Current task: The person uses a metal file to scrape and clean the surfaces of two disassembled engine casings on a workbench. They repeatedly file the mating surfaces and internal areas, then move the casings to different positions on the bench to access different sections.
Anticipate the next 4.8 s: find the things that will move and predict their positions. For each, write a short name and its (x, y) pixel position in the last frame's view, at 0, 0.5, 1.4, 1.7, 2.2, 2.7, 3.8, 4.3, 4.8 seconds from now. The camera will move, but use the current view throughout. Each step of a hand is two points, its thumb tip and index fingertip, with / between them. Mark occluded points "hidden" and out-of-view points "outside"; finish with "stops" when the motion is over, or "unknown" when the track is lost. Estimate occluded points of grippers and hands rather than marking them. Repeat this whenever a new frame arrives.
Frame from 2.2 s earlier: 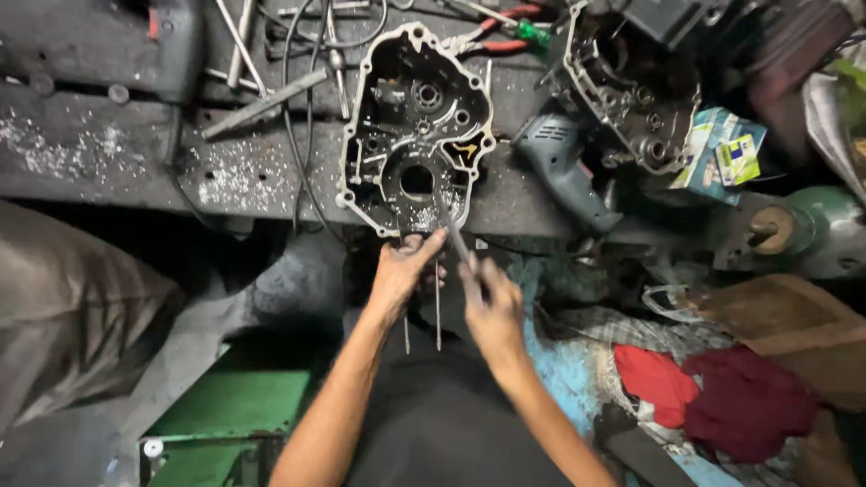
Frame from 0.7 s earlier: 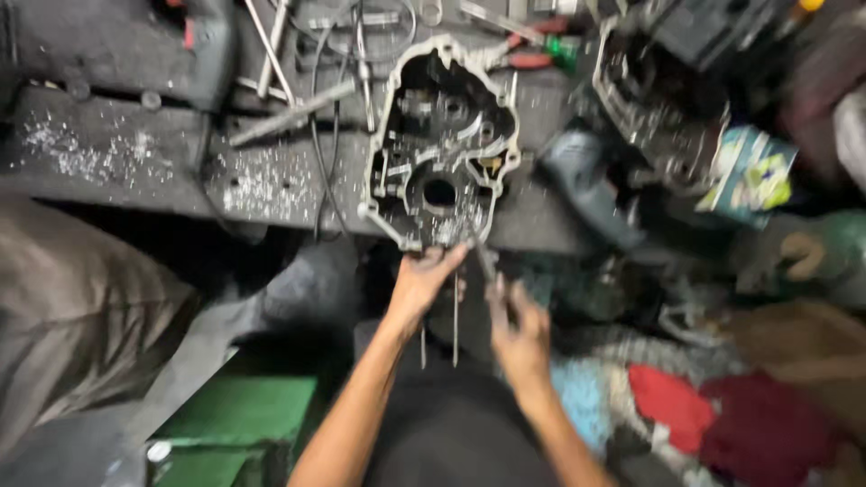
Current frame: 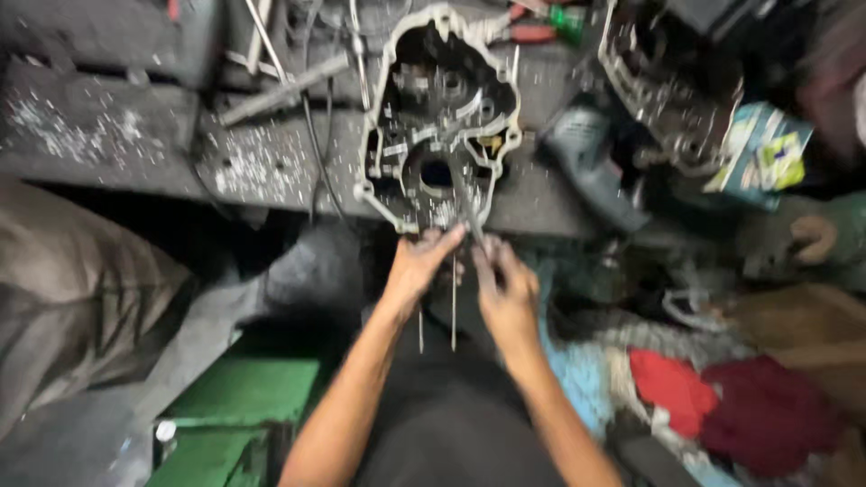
flat metal file: (470, 216) (471, 215) (475, 231) (471, 221) (480, 236) (478, 232) (477, 212) stops
open engine casing half with two long studs: (438, 124) (439, 124) (440, 123) (439, 123) (441, 123) (439, 121) (420, 151) (434, 131) (438, 129)
left hand: (461, 234)/(457, 243) (459, 231)/(456, 242) (459, 227)/(456, 242) (459, 228)/(452, 243) (458, 228)/(454, 242) (456, 225)/(454, 240) (441, 218)/(440, 234) (452, 221)/(449, 234) (461, 224)/(458, 236)
right hand: (480, 257)/(488, 253) (484, 252)/(492, 247) (482, 248)/(489, 238) (479, 245)/(486, 242) (484, 250)/(492, 245) (483, 251)/(492, 242) (488, 256)/(502, 250) (483, 239)/(494, 233) (486, 248)/(495, 245)

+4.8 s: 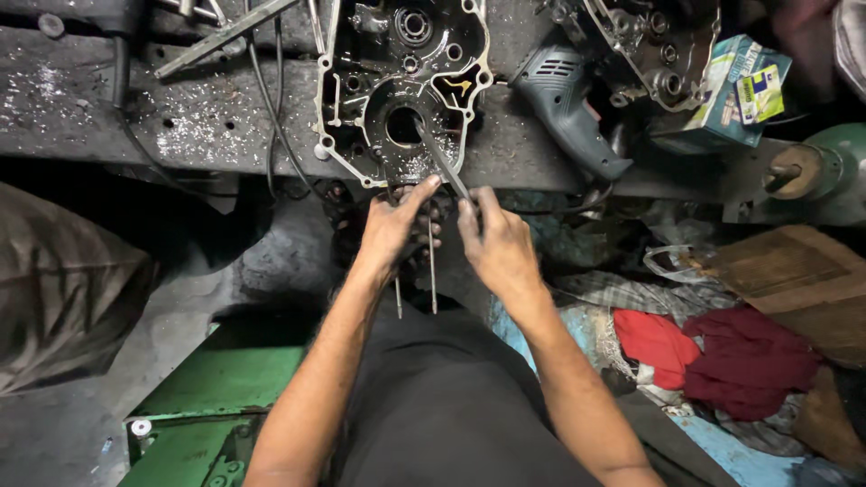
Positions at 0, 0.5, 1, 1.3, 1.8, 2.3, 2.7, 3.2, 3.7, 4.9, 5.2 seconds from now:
flat metal file: (447, 166) (445, 163) (441, 148) (439, 151) (440, 152) (447, 187) (438, 143) (443, 172) (446, 195) stops
left hand: (434, 182)/(432, 197) (435, 182)/(431, 206) (433, 180)/(431, 203) (432, 179)/(427, 203) (430, 175)/(429, 197) (427, 177)/(430, 195) (429, 173)/(430, 191) stops
right hand: (462, 206)/(472, 203) (453, 207)/(467, 204) (452, 210)/(468, 196) (453, 209)/(466, 202) (448, 206)/(467, 189) (448, 209)/(468, 182) (448, 203)/(463, 191) (444, 201)/(461, 193) (444, 210)/(465, 185) stops

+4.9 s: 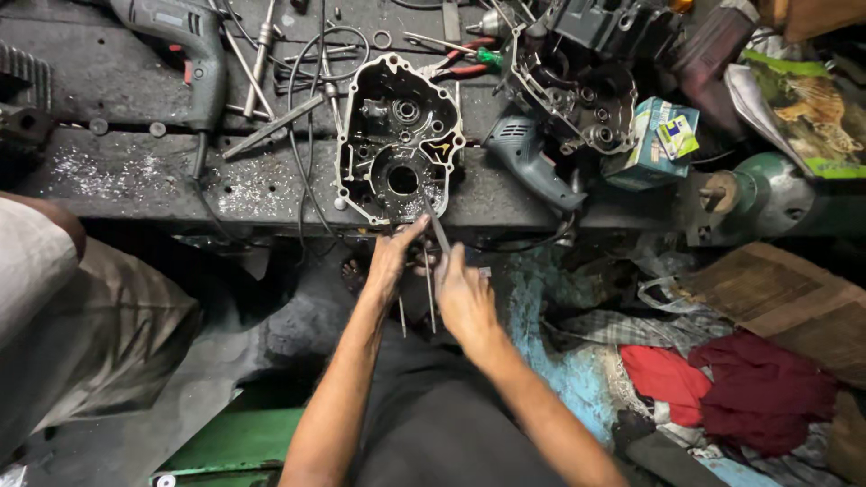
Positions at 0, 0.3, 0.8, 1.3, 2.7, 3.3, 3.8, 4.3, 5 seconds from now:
flat metal file: (440, 235) (439, 237) (440, 203) (444, 212) (516, 327) (527, 330) (523, 311) (445, 226) (436, 221)
open engine casing half with two long studs: (401, 143) (400, 143) (399, 142) (400, 142) (397, 159) (395, 160) (398, 161) (401, 154) (402, 147)
left hand: (422, 220)/(425, 228) (421, 221)/(426, 231) (423, 220)/(424, 232) (414, 215)/(425, 227) (445, 252)/(438, 217) (420, 249)/(432, 227) (406, 266)/(376, 261) (424, 231)/(420, 248) (426, 228)/(427, 243)
right hand: (438, 245)/(458, 222) (440, 246)/(461, 224) (439, 241)/(456, 226) (444, 239)/(458, 229) (515, 342)/(511, 345) (529, 353)/(527, 354) (524, 337)/(524, 329) (459, 252)/(464, 241) (451, 244)/(455, 242)

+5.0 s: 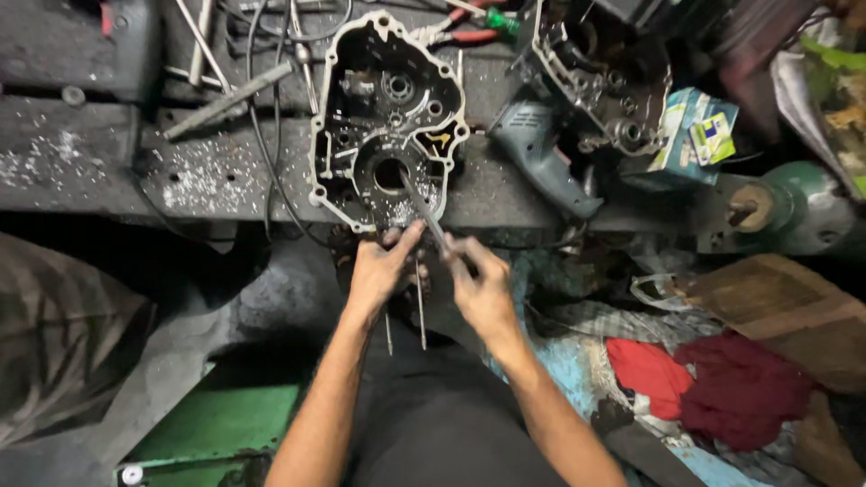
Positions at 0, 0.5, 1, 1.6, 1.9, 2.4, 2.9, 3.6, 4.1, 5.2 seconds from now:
flat metal file: (429, 221) (418, 203) (430, 215) (424, 205) (420, 191) (437, 234) (433, 225) (433, 241) (419, 195) (433, 237)

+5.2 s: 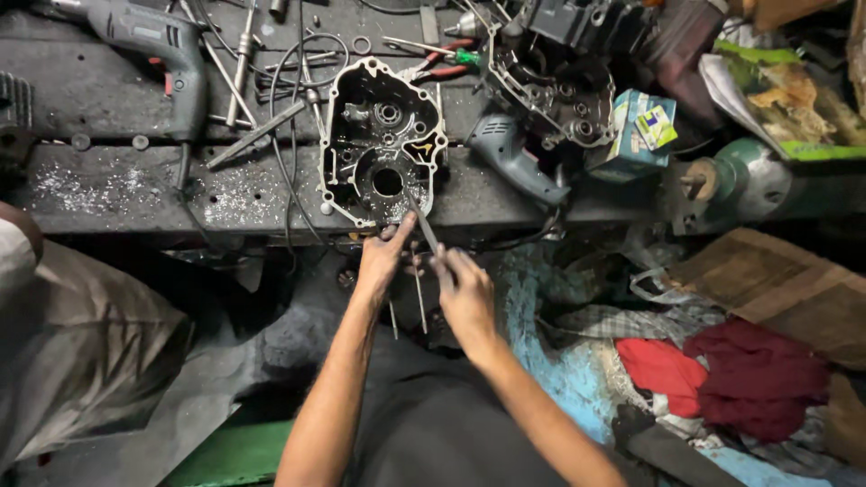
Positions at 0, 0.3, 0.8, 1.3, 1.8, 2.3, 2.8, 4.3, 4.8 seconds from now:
flat metal file: (428, 234) (428, 236) (417, 196) (433, 238) (436, 233) (501, 177) (463, 259) (416, 211) (426, 222)
left hand: (409, 218)/(414, 234) (409, 218)/(415, 235) (408, 218)/(416, 231) (410, 216)/(414, 230) (416, 218)/(420, 232) (419, 229)/(415, 247) (416, 241)/(405, 255) (407, 221)/(410, 239) (407, 220)/(408, 237)
right hand: (432, 238)/(436, 233) (434, 238)/(435, 234) (431, 235)/(434, 231) (435, 238)/(437, 236) (441, 240)/(445, 237) (495, 212)/(494, 207) (471, 290)/(473, 283) (428, 235)/(434, 235) (430, 231)/(437, 222)

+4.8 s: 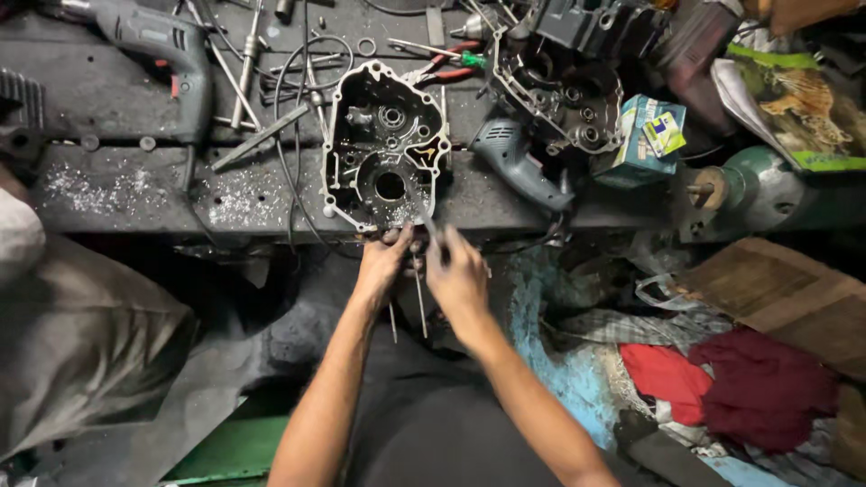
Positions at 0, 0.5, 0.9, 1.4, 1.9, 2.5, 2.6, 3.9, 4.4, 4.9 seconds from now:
flat metal file: (429, 226) (425, 208) (440, 182) (506, 198) (500, 231) (527, 234) (566, 228) (625, 220) (576, 181) (565, 192)
open engine casing half with two long studs: (387, 147) (387, 150) (386, 150) (386, 161) (389, 172) (374, 137) stops
left hand: (410, 223)/(411, 240) (411, 227)/(415, 245) (412, 230)/(413, 248) (412, 247)/(412, 256) (422, 319)/(418, 300) (357, 280)/(336, 268) (337, 269)/(304, 253) (314, 51)/(300, 35) (287, 123)/(275, 112) (307, 38)/(283, 11)
right hand: (432, 235)/(440, 226) (435, 238)/(440, 238) (449, 220)/(455, 222) (500, 223)/(506, 225) (503, 260)/(516, 250) (538, 261)/(544, 250) (574, 263)/(578, 253) (615, 247)/(615, 242) (580, 200)/(584, 196) (569, 224)/(570, 221)

